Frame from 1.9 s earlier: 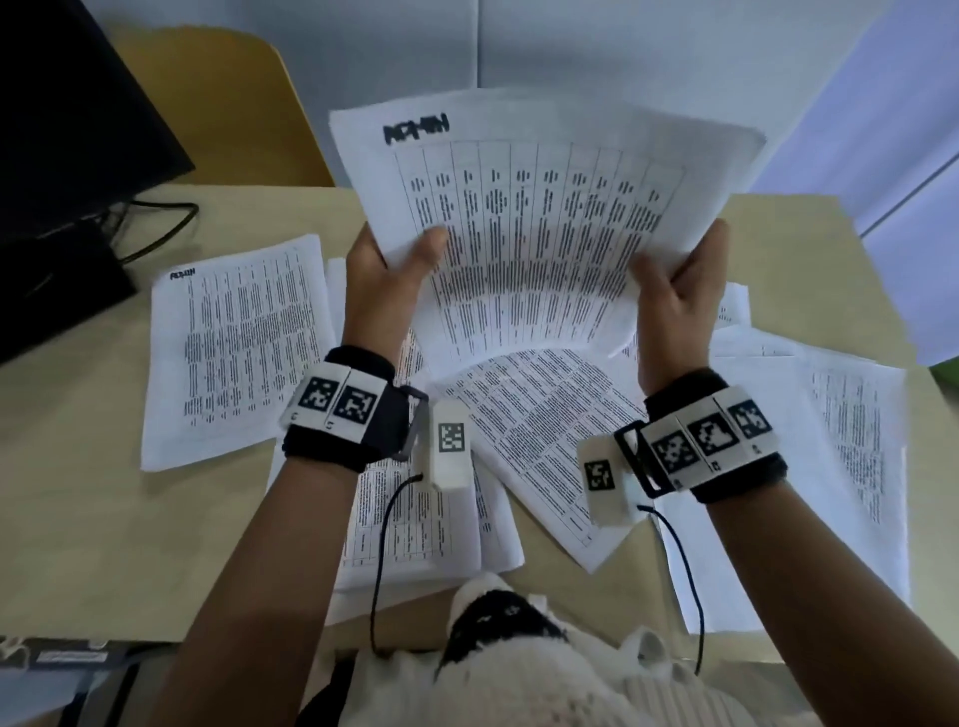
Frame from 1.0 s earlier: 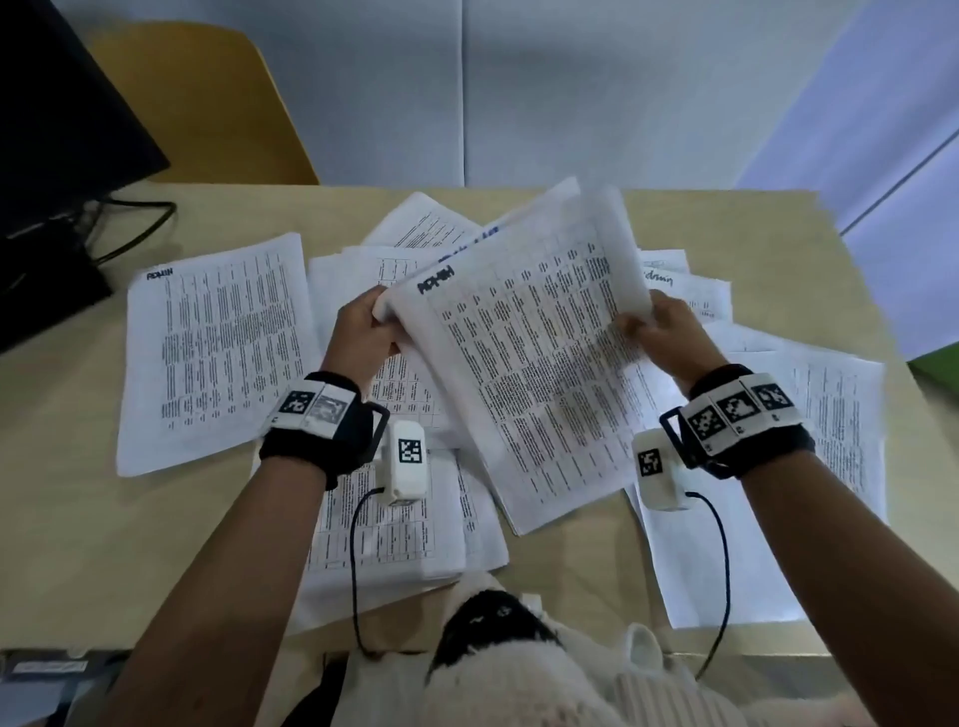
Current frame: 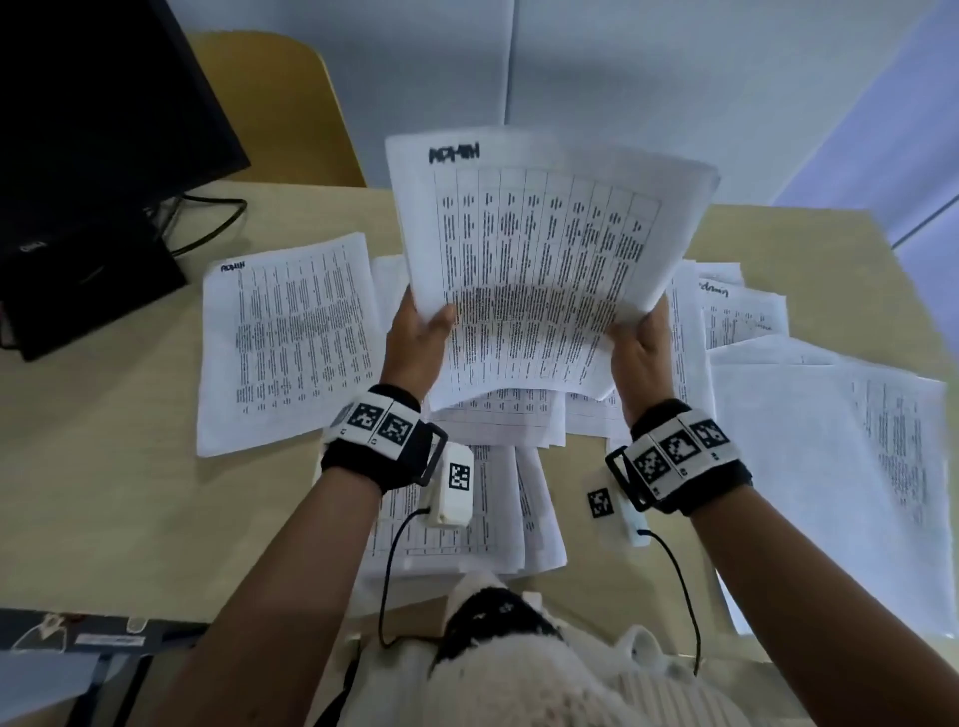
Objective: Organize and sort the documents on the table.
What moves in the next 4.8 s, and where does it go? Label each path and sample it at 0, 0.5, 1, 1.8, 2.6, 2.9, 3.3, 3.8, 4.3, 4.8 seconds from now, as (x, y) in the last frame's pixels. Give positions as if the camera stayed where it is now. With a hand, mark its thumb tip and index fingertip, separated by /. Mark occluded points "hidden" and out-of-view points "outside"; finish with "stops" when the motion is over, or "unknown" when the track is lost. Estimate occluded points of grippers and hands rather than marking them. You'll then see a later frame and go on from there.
printed sheets marked ADMIN in capitals: (539, 270) (186, 241) (146, 322) (100, 307) stops
unlabelled batch of printed sheets: (502, 412) (502, 412) (502, 412) (459, 339) (470, 263) (465, 275) (421, 175) (419, 230) (305, 199) (348, 370)
loose printed sheet: (478, 236) (478, 236) (478, 236) (478, 236) (478, 236) (478, 236) (478, 236) (478, 236) (478, 236) (467, 266)
left hand: (456, 295)/(434, 274) (225, 250)/(222, 237) (220, 358)/(200, 355) (404, 374)/(393, 340) (393, 282)/(391, 286) (353, 274)/(369, 283) (334, 223)/(336, 211) (369, 240)/(352, 225) (263, 238)/(264, 239) (291, 372)/(264, 369)
right hand: (618, 319)/(620, 295) (433, 314)/(434, 321) (389, 369)/(394, 360) (519, 356)/(548, 353) (546, 300)/(547, 323) (538, 320)/(534, 326) (499, 244)/(506, 242) (480, 253)/(494, 236) (437, 385)/(466, 332) (507, 299)/(483, 301)

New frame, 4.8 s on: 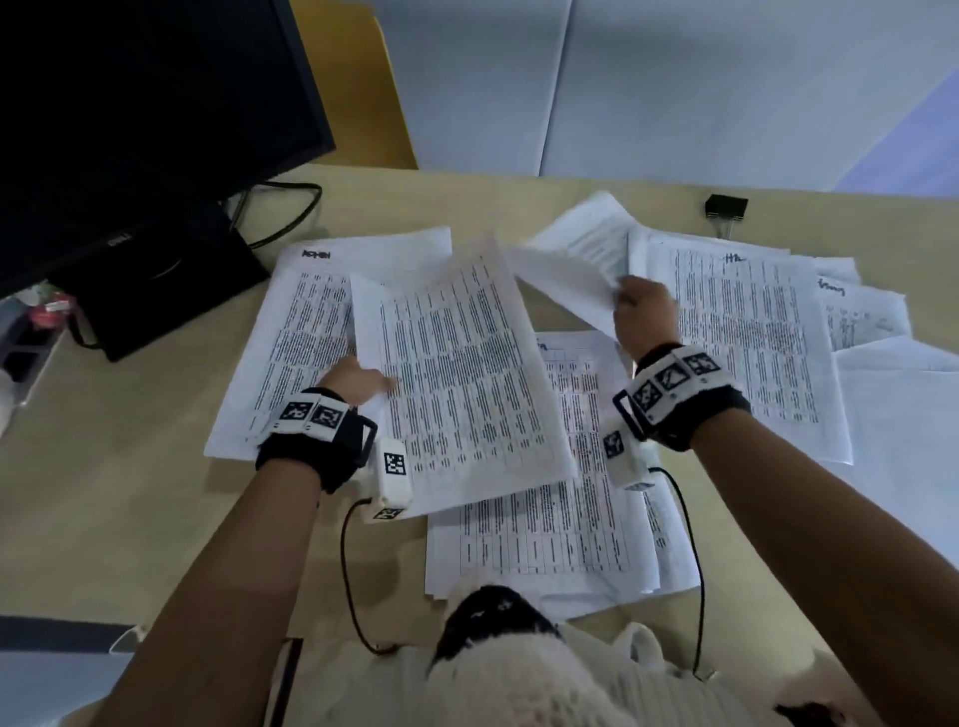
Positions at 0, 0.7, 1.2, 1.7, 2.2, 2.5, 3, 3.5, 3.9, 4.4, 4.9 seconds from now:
unlabelled batch of printed sheets: (457, 375) (463, 395) (453, 242) (371, 241) (422, 292) (382, 334) stops
batch of printed sheets marked admin: (562, 502) (562, 502) (562, 502) (562, 502) (562, 502) (562, 502) (562, 502) (562, 502) (548, 459) (422, 232) (324, 257)
loose printed sheet: (577, 262) (431, 278) hidden hidden hidden hidden hidden hidden hidden hidden hidden
left hand: (397, 377)/(361, 371) (423, 328)/(413, 344) (355, 220)/(353, 225) (310, 241)/(293, 245) (262, 360)/(257, 361) (282, 367)/(266, 361) (334, 374)/(284, 343) (493, 430)/(464, 352) (501, 437)/(479, 370) (371, 235)/(372, 215) (330, 267)/(315, 234)
right hand: (632, 301)/(604, 303) (550, 432)/(532, 443) (550, 315)/(552, 307) (486, 306)/(491, 291) (515, 317)/(503, 313) (470, 337)/(460, 329) (496, 365)/(510, 337) (580, 444)/(656, 403) (628, 378)/(628, 391) (578, 245)/(594, 231) (494, 296)/(500, 270)

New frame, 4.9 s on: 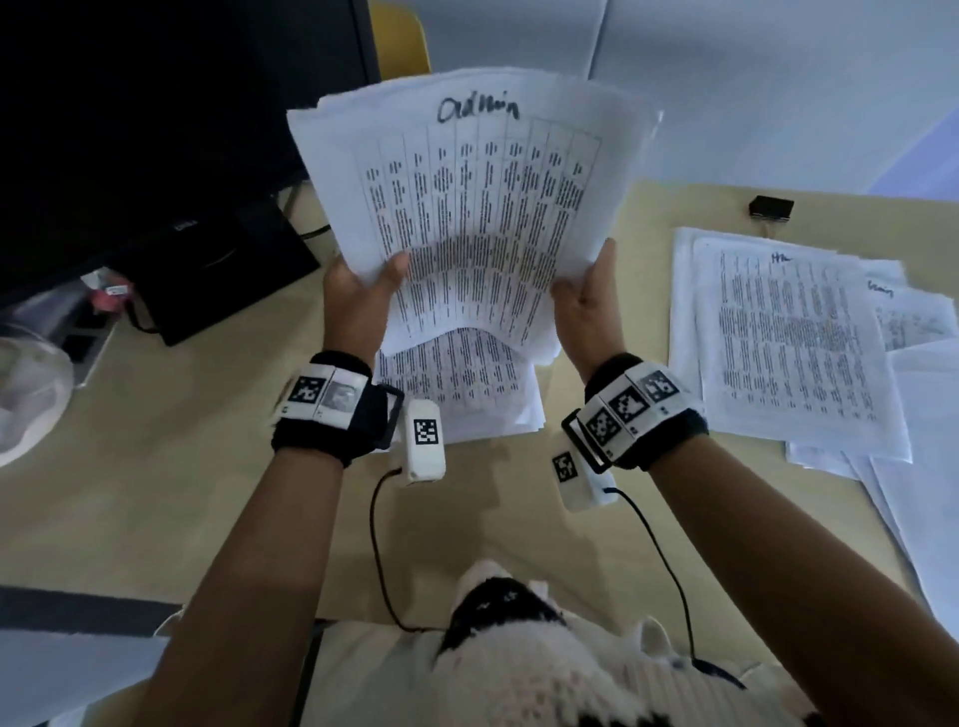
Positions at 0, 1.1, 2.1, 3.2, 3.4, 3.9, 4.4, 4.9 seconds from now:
batch of printed sheets marked admin: (472, 225) (516, 315) (653, 329) (653, 329) (653, 329) hidden hidden hidden
printed sheets marked HR: (791, 345) (791, 345) (797, 336) (921, 265) (902, 208) (595, 286) (577, 324) (589, 337)
left hand: (407, 253)/(392, 220) (441, 333)/(410, 319) (733, 343)/(661, 335) (794, 286)/(774, 260) (760, 236)/(743, 219) (473, 268)/(469, 258) (506, 332)/(448, 319) (673, 313)/(654, 306)
right hand: (565, 285)/(571, 259) (584, 344)/(594, 314) (843, 381)/(876, 375) outside/(939, 295) (911, 296)/(924, 294) (663, 346)/(657, 337) (626, 389)/(631, 367) (831, 452)/(897, 416)

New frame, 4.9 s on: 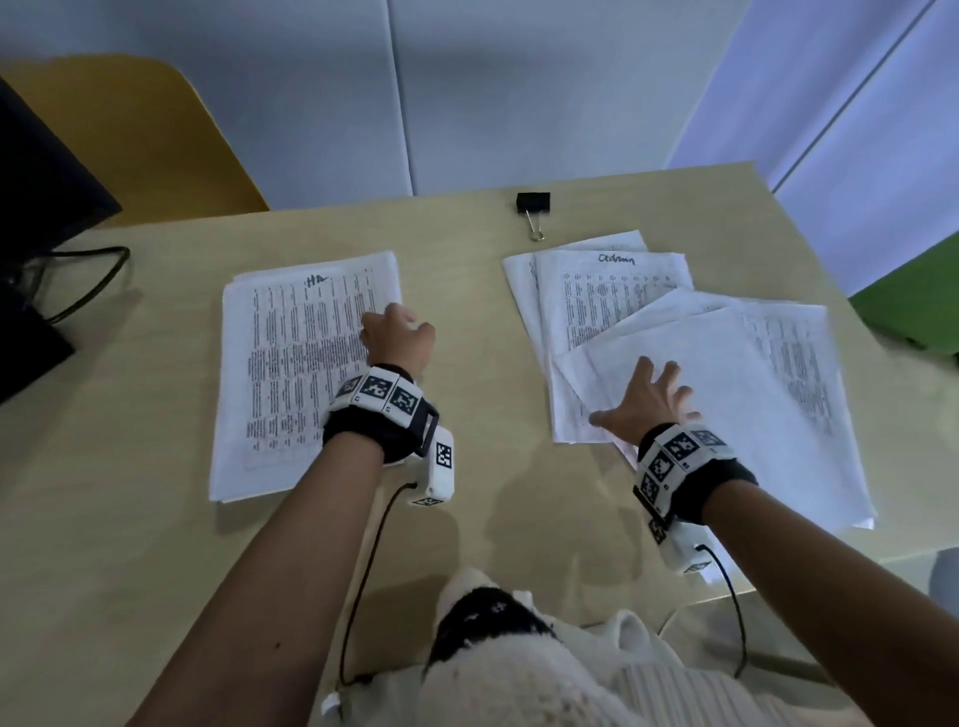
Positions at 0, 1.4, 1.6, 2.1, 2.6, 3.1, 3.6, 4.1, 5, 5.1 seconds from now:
paper stack with admin top sheet: (607, 303) (607, 303) (607, 303) (607, 303) (607, 303) (607, 303) (607, 303) (608, 333) (522, 335) (511, 363)
loose printed sheet: (727, 412) (435, 330) (465, 378) (460, 480) (485, 476) (481, 487) hidden hidden hidden hidden
loose printed sheet: hidden (727, 397) (606, 378) (505, 351) (493, 360) (460, 363) hidden hidden hidden hidden
loose printed sheet: (794, 367) (794, 367) (794, 367) (794, 367) (780, 389) (562, 372) (494, 370) (487, 360) hidden hidden
left hand: (420, 326)/(412, 320) (410, 315)/(404, 325) (423, 358)/(396, 365) (383, 339)/(416, 350) (422, 363)/(414, 367) (408, 372)/(404, 384) (413, 383)/(405, 376) (405, 374)/(398, 380) (379, 365)/(395, 402) (389, 357)/(409, 389)
right hand: (591, 418)/(642, 372) (638, 424)/(631, 411) (606, 365)/(616, 375) (592, 317)/(585, 321) (635, 392)/(677, 345) (547, 332)/(550, 342) (592, 333)/(607, 321) (642, 349)/(641, 345) (585, 330)/(581, 330) (577, 355)/(577, 352)

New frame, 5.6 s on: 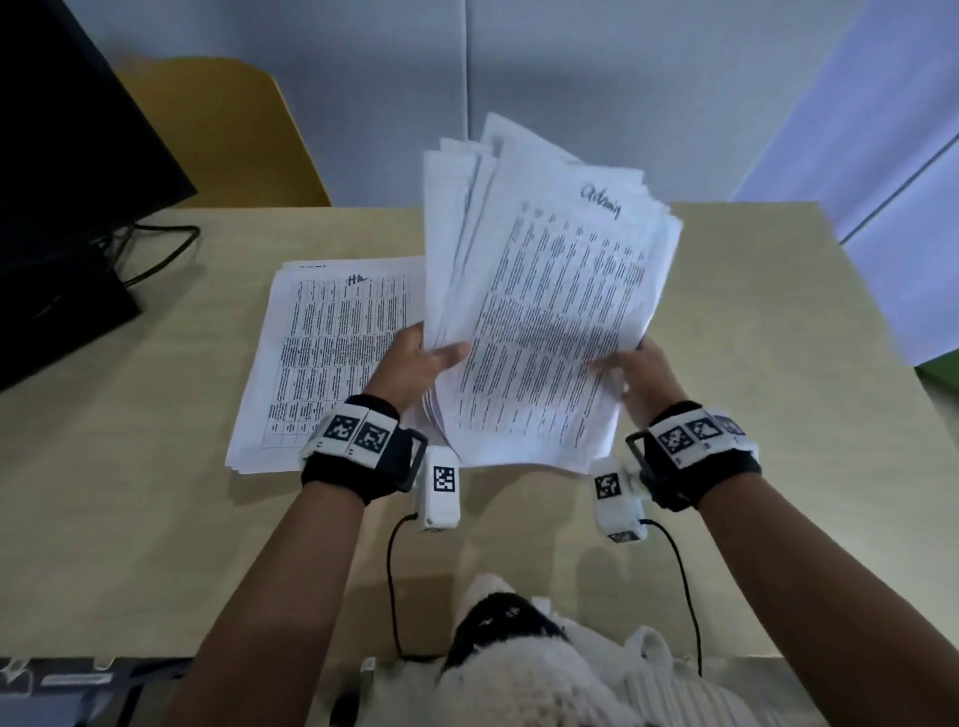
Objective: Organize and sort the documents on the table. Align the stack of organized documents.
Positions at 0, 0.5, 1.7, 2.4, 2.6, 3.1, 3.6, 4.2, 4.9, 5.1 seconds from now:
paper stack with admin top sheet: (542, 307) (677, 303) (636, 314) (246, 302) (233, 341) (216, 338) (108, 278) (85, 304) outside outside
left hand: (467, 343)/(462, 329) (497, 288)/(473, 259) (498, 329)/(483, 305) (242, 306)/(256, 287) (249, 349)/(253, 337) (266, 374)/(250, 355) (246, 286)/(252, 283) (210, 183)/(144, 117) (200, 196)/(180, 160) (246, 213)/(204, 157)
right hand: (599, 373)/(593, 339) (689, 309)/(725, 256) (672, 353)/(669, 314) (426, 350)/(435, 353) (415, 391)/(420, 393) (373, 344)/(421, 345) (376, 335)/(375, 309) (414, 244)/(447, 143) (455, 278)/(462, 233) (434, 289)/(463, 164)

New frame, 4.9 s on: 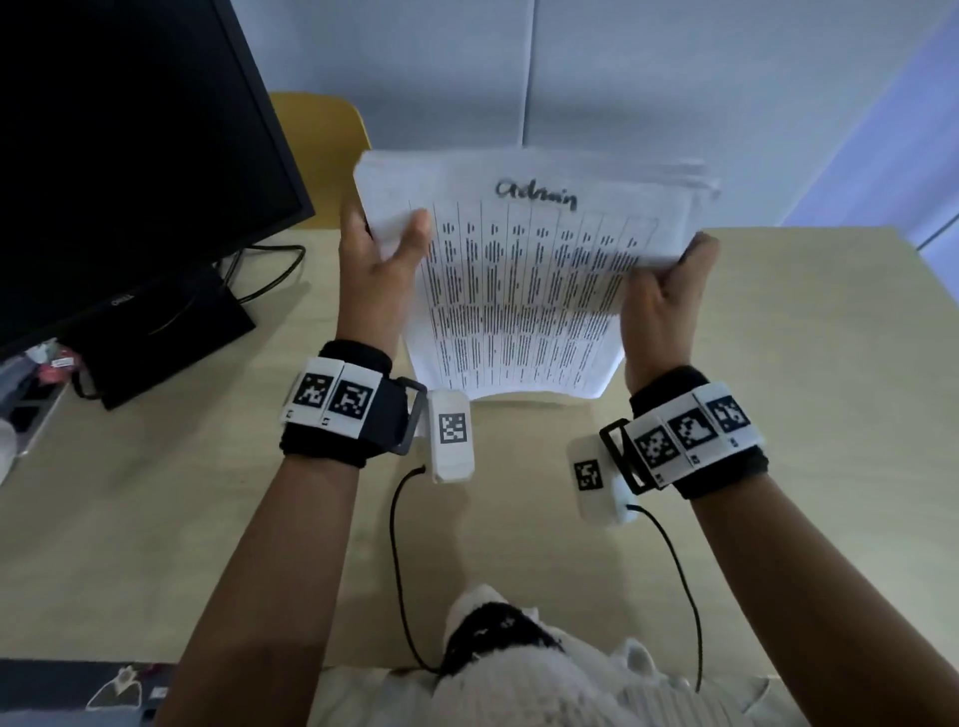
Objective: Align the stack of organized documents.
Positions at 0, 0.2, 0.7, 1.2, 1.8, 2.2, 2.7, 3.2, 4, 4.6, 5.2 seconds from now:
paper stack with admin top sheet: (524, 277) (523, 303) (509, 289) (507, 308) (526, 277) (528, 277) (519, 331) (540, 337) (553, 184) (524, 301) (554, 388)
left hand: (434, 212)/(397, 180) (448, 229)/(417, 178) (438, 234)/(393, 172) (462, 299)/(427, 269) (450, 318)/(439, 306) (435, 301)/(425, 282) (452, 344)/(432, 321) (582, 340)/(557, 267) (461, 186)/(442, 174) (467, 293)/(448, 260) (499, 344)/(466, 349)
right hand: (641, 291)/(656, 249) (626, 301)/(682, 184) (599, 268)/(580, 186) (486, 220)/(496, 219) (633, 234)/(632, 231) (605, 311)/(623, 292) (584, 366)/(600, 338) (584, 374)/(598, 333) (626, 225)/(627, 195) (573, 320)/(584, 298) (648, 362)/(636, 341)

